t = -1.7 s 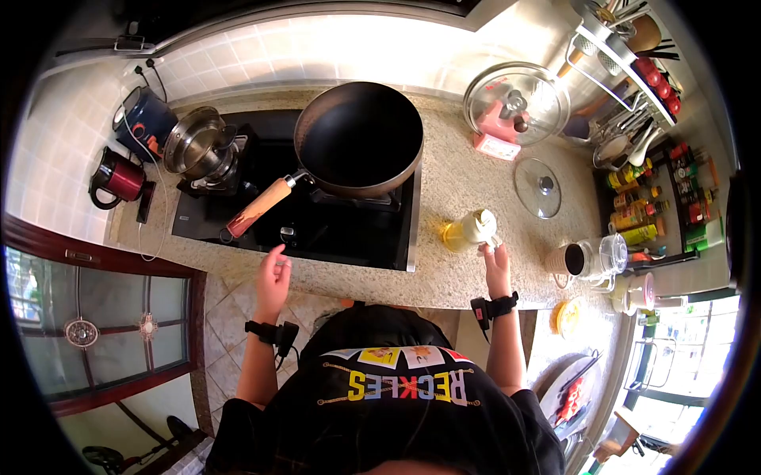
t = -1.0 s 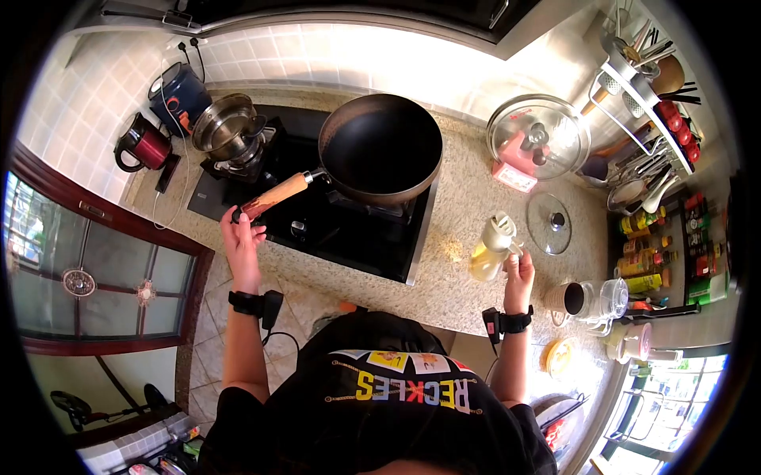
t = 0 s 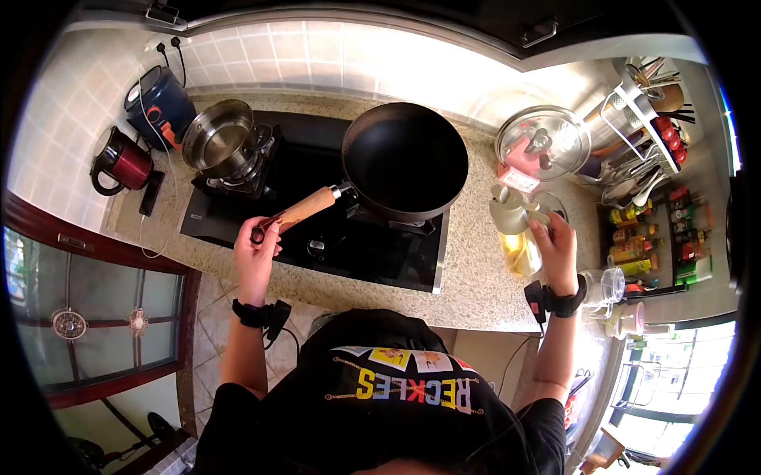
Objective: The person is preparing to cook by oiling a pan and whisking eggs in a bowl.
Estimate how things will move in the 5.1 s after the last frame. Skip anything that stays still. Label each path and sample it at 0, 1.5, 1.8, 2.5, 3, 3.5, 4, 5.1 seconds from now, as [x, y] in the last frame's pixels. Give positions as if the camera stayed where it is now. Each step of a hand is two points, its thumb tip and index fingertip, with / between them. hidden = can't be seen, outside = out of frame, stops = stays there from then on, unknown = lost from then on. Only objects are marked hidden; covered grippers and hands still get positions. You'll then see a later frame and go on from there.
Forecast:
glass oil dispenser with cream lid: [515, 229] [426, 171] [419, 132] [428, 172] [451, 114] [429, 169] [454, 114] [484, 171]
left hand: [275, 222]/[272, 217] [242, 244]/[258, 237] [240, 247]/[257, 243] [250, 245]/[266, 244] [246, 255]/[260, 250] [257, 249]/[271, 247] [255, 254]/[267, 250] [286, 257]/[291, 255]
right hand: [530, 217]/[536, 223] [424, 158]/[444, 148] [411, 118]/[430, 112] [426, 157]/[447, 149] [442, 98]/[462, 94] [428, 153]/[451, 146] [442, 96]/[465, 94] [535, 155]/[533, 178]

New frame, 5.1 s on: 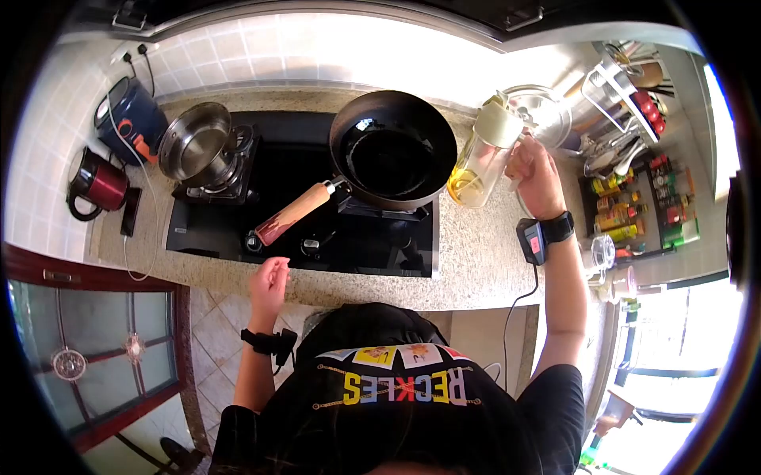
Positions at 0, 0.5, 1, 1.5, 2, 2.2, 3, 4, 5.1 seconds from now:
glass oil dispenser with cream lid: [485, 154] [509, 203] [546, 230] [558, 229] [559, 230] [556, 228] stops
left hand: [283, 261]/[287, 258] [329, 271]/[332, 264] [370, 267]/[373, 257] [411, 269]/[412, 258] [418, 276]/[418, 265] [420, 277]/[420, 265] [262, 217]/[257, 202] [302, 278]/[308, 241] [327, 298]/[334, 254]
right hand: [530, 135]/[530, 158] [542, 210]/[533, 221] [560, 235]/[551, 240] [564, 232]/[557, 236] [560, 233]/[554, 235] [553, 234]/[556, 235] [399, 277]/[395, 273] [287, 252]/[282, 244] [318, 271]/[307, 261]

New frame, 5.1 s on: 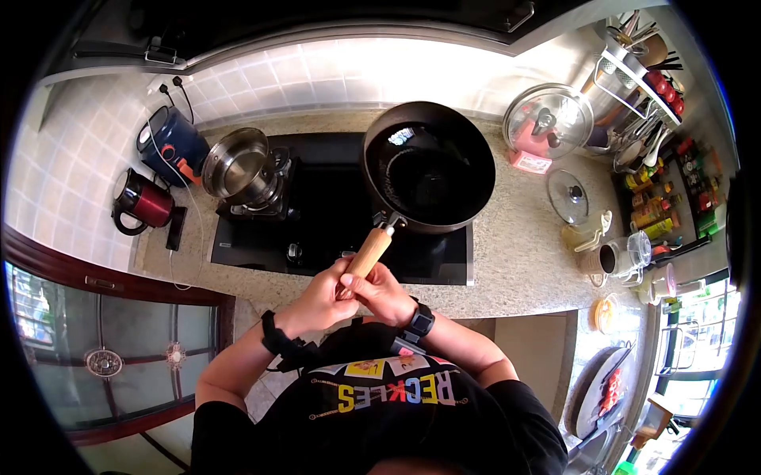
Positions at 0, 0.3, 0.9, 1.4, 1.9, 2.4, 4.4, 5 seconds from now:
black wok with wooden handle: [429, 166] [402, 134] [435, 178] [423, 157] stops
left hand: [356, 299]/[363, 259] [351, 267]/[359, 236] [348, 300]/[360, 263] [345, 269]/[357, 241] [337, 265]/[349, 239] [322, 252]/[330, 237] [539, 234]/[546, 223] [539, 230]/[542, 224]
right hand: [347, 272]/[338, 265] [335, 241]/[333, 237] [339, 273]/[333, 265] [336, 242]/[335, 238] [329, 236]/[328, 237] [354, 257]/[354, 252] [660, 153]/[663, 145] [647, 146]/[650, 150]

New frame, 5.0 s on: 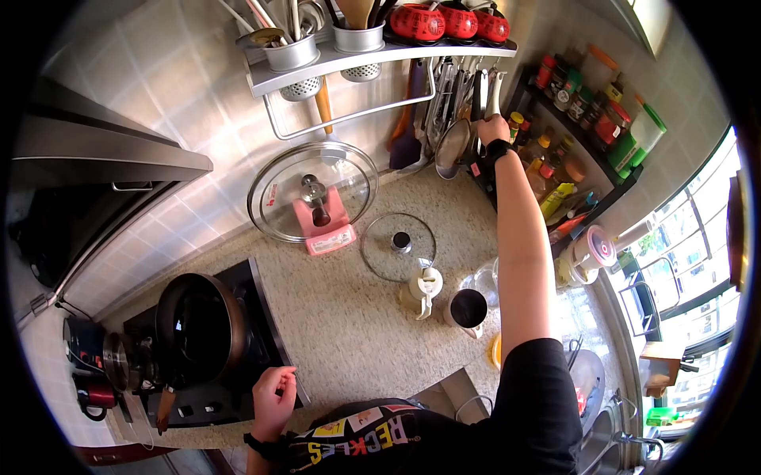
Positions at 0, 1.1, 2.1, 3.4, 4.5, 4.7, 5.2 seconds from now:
metal spatula with black handle: hidden [482, 120] [500, 175] [252, 394] [289, 386] [290, 385] [281, 407]
steel ladle: hidden hidden [526, 141] [366, 344] [489, 122] [483, 120] hidden
left hand: [291, 376]/[293, 367] [300, 369]/[303, 362] [296, 382]/[299, 374] [273, 396]/[278, 397] [298, 377]/[305, 385] [300, 378]/[306, 383] [303, 401]/[305, 399]
right hand: [477, 117]/[487, 116] [473, 104]/[481, 105] [504, 125]/[518, 128] [382, 265]/[327, 287] [489, 99]/[481, 111] [485, 103]/[477, 115] [444, 136]/[441, 124]

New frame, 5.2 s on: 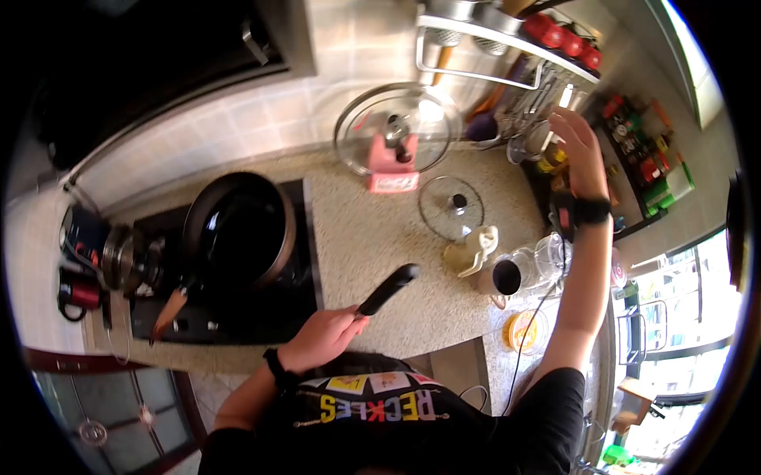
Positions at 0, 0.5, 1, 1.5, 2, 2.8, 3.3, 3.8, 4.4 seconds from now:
black wok with wooden handle: [239, 232] [239, 232] [239, 232] [239, 232] [239, 232] [240, 232] [243, 231] [244, 230] [213, 211]
metal spatula with black handle: [347, 321] [342, 360] [328, 320] [366, 275] [379, 263] [380, 270] stops
left hand: [365, 320]/[363, 320] [343, 359]/[342, 353] [290, 363]/[299, 354] [164, 334]/[154, 320] [163, 324]/[147, 312] [167, 329]/[166, 323] [172, 332]/[176, 325] [181, 345]/[187, 320] [178, 358]/[175, 325]
right hand: [559, 118]/[553, 110] [417, 405]/[408, 373] [387, 381]/[401, 379] [368, 332]/[375, 332] [380, 311]/[394, 311] [296, 329]/[303, 323] [162, 315]/[163, 322] [166, 320]/[170, 320] [158, 340]/[165, 333]

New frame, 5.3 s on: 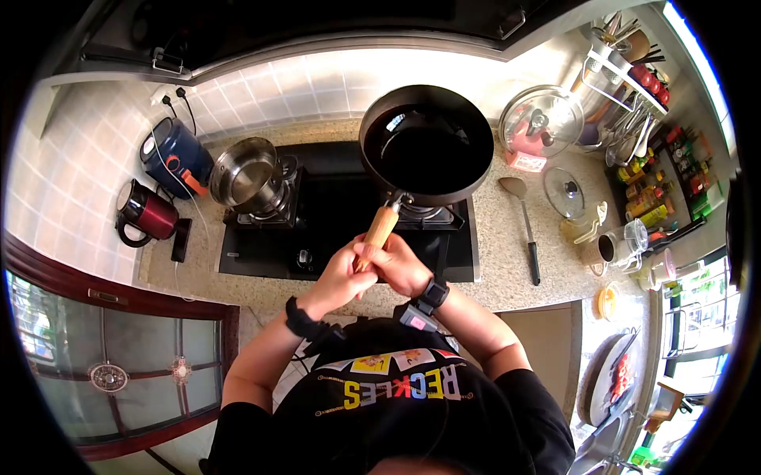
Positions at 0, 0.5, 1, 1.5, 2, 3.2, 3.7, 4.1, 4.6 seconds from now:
black wok with wooden handle: [426, 144] [431, 171] [423, 166] [422, 163] [426, 164] [437, 167] stops
left hand: [375, 272]/[380, 239] [376, 273]/[387, 247] [356, 262]/[364, 247] [346, 250]/[349, 240] [346, 247]/[340, 233] [645, 360]/[637, 355] unknown
right hand: [362, 244]/[355, 241] [370, 240]/[361, 247] [354, 232]/[345, 241] [450, 273]/[448, 275] [499, 286]/[505, 281] [687, 305]/[663, 307] unknown

